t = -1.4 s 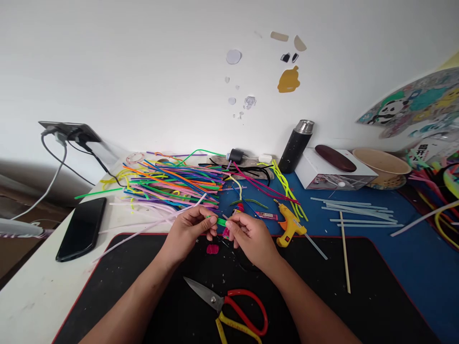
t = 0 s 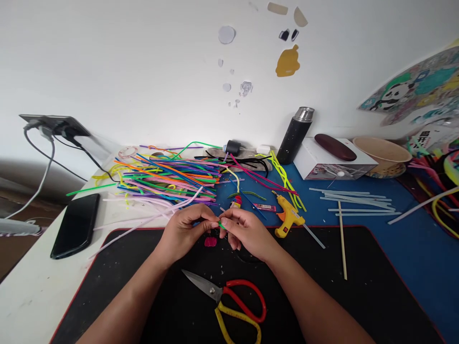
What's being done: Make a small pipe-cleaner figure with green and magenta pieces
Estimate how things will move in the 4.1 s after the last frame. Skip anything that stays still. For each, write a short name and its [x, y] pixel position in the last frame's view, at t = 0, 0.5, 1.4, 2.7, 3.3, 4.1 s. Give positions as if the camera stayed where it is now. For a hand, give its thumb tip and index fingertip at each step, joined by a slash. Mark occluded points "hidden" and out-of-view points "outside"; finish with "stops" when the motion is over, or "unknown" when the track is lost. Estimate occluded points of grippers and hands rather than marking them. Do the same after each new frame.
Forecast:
small folded green pipe cleaner: [220, 225] [219, 224] [219, 228] [220, 225] [217, 214] [218, 216]
left hand: [221, 221]/[218, 224] [220, 221]/[217, 227] [213, 224]/[219, 233] [219, 224]/[224, 228] [211, 208]/[208, 211] [215, 212]/[213, 215]

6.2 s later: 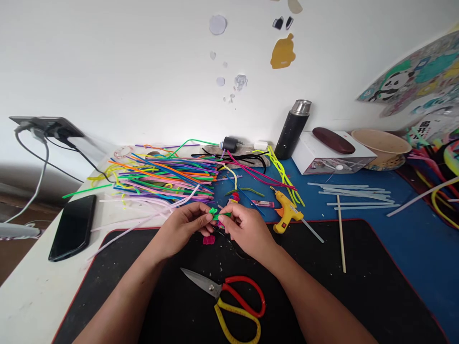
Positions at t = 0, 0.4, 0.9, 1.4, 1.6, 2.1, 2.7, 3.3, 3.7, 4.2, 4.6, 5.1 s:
small folded green pipe cleaner: [216, 214] [218, 213] [218, 224] [217, 223] [219, 223] [218, 223] [219, 220] [219, 221] [218, 214] [219, 217] stops
left hand: [218, 216]/[214, 219] [218, 214]/[214, 217] [212, 227]/[211, 234] [213, 227]/[213, 232] [213, 228]/[214, 234] [219, 226]/[218, 228] [220, 218]/[215, 218] [222, 218]/[217, 220] [218, 214]/[215, 215] [220, 219]/[214, 222] stops
right hand: [220, 216]/[219, 218] [216, 219]/[218, 219] [215, 228]/[215, 231] [215, 227]/[215, 229] [215, 226]/[215, 228] [218, 218]/[220, 224] [218, 214]/[220, 218] [217, 215]/[219, 218] [218, 215]/[220, 219] [217, 217]/[220, 222] [218, 218]/[218, 223] [219, 221]/[220, 228]

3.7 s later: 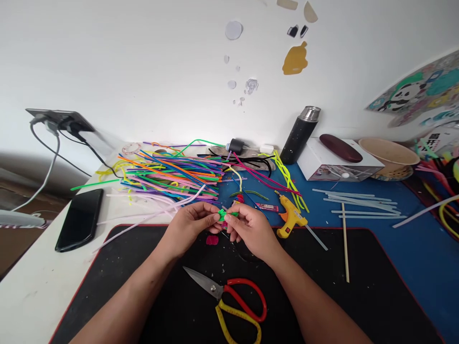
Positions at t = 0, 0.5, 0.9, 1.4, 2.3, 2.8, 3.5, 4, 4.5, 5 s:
left hand: [224, 215]/[220, 216] [226, 221]/[219, 223] [224, 217]/[216, 221] [223, 220]/[216, 222] [221, 213]/[217, 218] [214, 216]/[220, 217] [212, 227]/[227, 220] [215, 230]/[227, 224] [213, 219]/[221, 220] [221, 219]/[224, 220]
right hand: [223, 216]/[225, 220] [222, 218]/[224, 223] [223, 219]/[223, 224] [223, 222]/[224, 229] [223, 214]/[224, 217] [226, 209]/[224, 213] [220, 216]/[221, 219] [223, 219]/[223, 222] [222, 219]/[223, 221] [224, 213]/[224, 217]

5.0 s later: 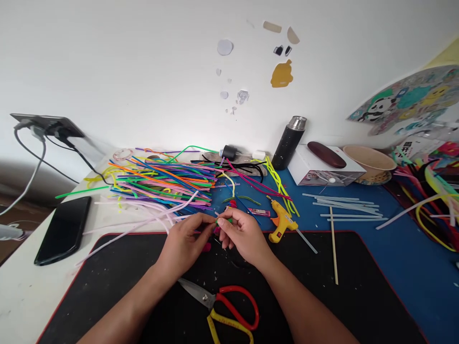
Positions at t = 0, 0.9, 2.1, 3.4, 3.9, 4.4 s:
right hand: [216, 218]/[216, 222] [217, 216]/[220, 225] [214, 222]/[214, 227] [219, 222]/[218, 228] [220, 225]/[217, 230] [219, 231]/[221, 242]

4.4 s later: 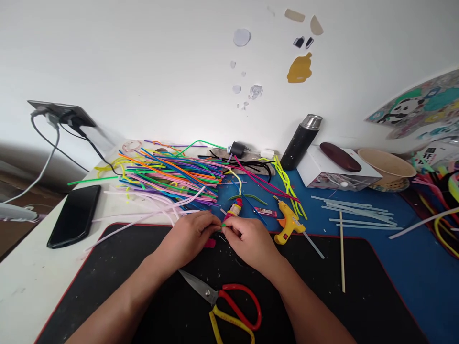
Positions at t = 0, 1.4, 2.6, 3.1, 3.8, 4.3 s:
small folded green pipe cleaner: [223, 226] [215, 237] [219, 222] [218, 221] [220, 220] [221, 218]
left hand: [217, 226]/[221, 231] [212, 231]/[221, 237] [224, 228]/[227, 218] [224, 225]/[221, 222] [222, 224]/[228, 216] [224, 222]/[220, 216]
right hand: [225, 228]/[226, 240] [218, 236]/[219, 244] [223, 222]/[223, 234] [223, 220]/[223, 231] [224, 218]/[224, 228] [224, 220]/[225, 219]

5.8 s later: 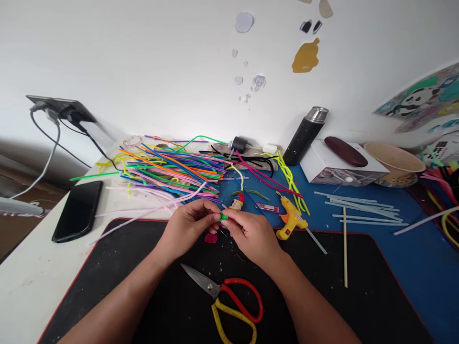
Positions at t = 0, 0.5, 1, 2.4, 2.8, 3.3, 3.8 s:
small folded green pipe cleaner: [224, 217] [221, 222] [223, 219] [219, 217] [221, 214] [223, 212] [228, 207]
small folded magenta pipe-cleaner piece: [211, 238] [211, 238] [211, 238] [211, 238] [211, 224] [215, 219] [213, 208]
left hand: [226, 215]/[220, 215] [224, 222]/[217, 221] [222, 214]/[218, 219] [212, 241]/[210, 237] [214, 228]/[211, 224] [221, 220]/[217, 208] [219, 210]/[219, 204]
right hand: [225, 220]/[217, 214] [222, 224]/[214, 222] [223, 223]/[217, 220] [222, 219]/[222, 223] [224, 218]/[224, 221] [225, 218]/[224, 221] [230, 209]/[231, 214]

